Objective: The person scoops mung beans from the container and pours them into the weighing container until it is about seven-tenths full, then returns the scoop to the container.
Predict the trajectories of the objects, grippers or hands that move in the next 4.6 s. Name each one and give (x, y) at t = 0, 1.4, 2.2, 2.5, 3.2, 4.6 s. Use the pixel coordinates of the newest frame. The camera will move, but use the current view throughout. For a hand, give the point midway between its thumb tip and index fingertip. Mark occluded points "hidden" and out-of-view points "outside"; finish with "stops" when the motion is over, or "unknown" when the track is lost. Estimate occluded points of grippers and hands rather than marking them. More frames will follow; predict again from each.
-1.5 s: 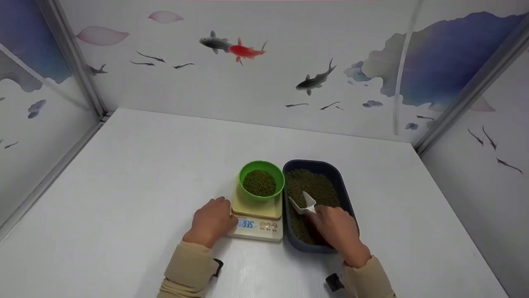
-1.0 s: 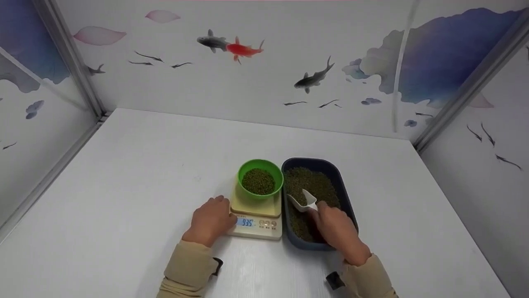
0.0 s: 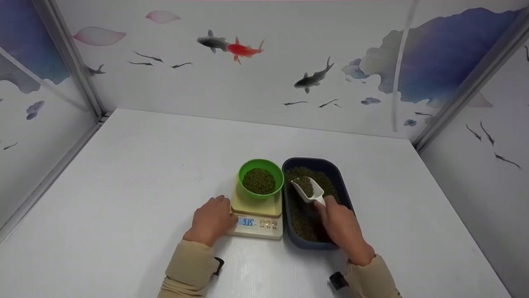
white plastic scoop: (308, 190) (324, 175) (329, 171) (328, 170) (317, 175) (279, 173)
right hand: (323, 208) (338, 196) (338, 194) (337, 192) (332, 194) (292, 185)

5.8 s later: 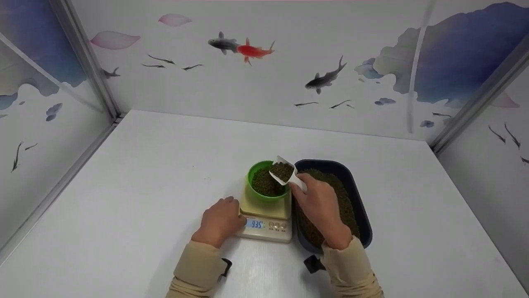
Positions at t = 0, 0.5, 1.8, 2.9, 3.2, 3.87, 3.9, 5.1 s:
white plastic scoop: (284, 172) (289, 171) (272, 176) (309, 167) (320, 182) (346, 233) (344, 233) (313, 201)
right hand: (297, 181) (300, 180) (289, 188) (323, 181) (337, 196) (362, 233) (360, 234) (325, 215)

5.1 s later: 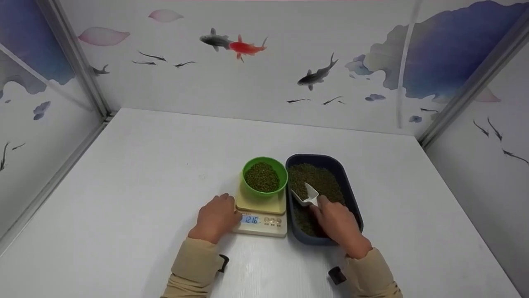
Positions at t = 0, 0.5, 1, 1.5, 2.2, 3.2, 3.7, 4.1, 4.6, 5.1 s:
white plastic scoop: (307, 195) (308, 190) (312, 185) (320, 181) (322, 169) (296, 177) stops
right hand: (318, 209) (320, 202) (324, 200) (332, 196) (334, 186) (312, 188) (310, 188) stops

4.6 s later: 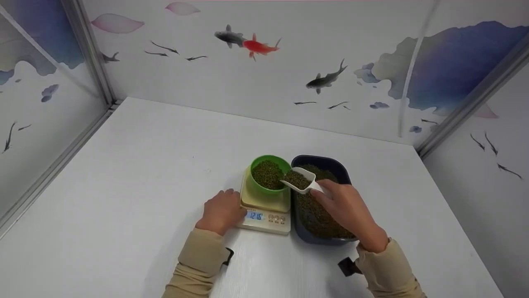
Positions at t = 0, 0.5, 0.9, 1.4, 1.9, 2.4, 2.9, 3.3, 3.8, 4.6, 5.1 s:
white plastic scoop: (300, 180) (301, 178) (302, 177) (300, 170) (297, 166) (292, 170) (288, 179) (294, 174) (288, 174) (298, 169) (314, 171)
right hand: (315, 189) (315, 186) (315, 186) (314, 179) (310, 174) (305, 179) (303, 186) (311, 184) (311, 183) (313, 181) (332, 182)

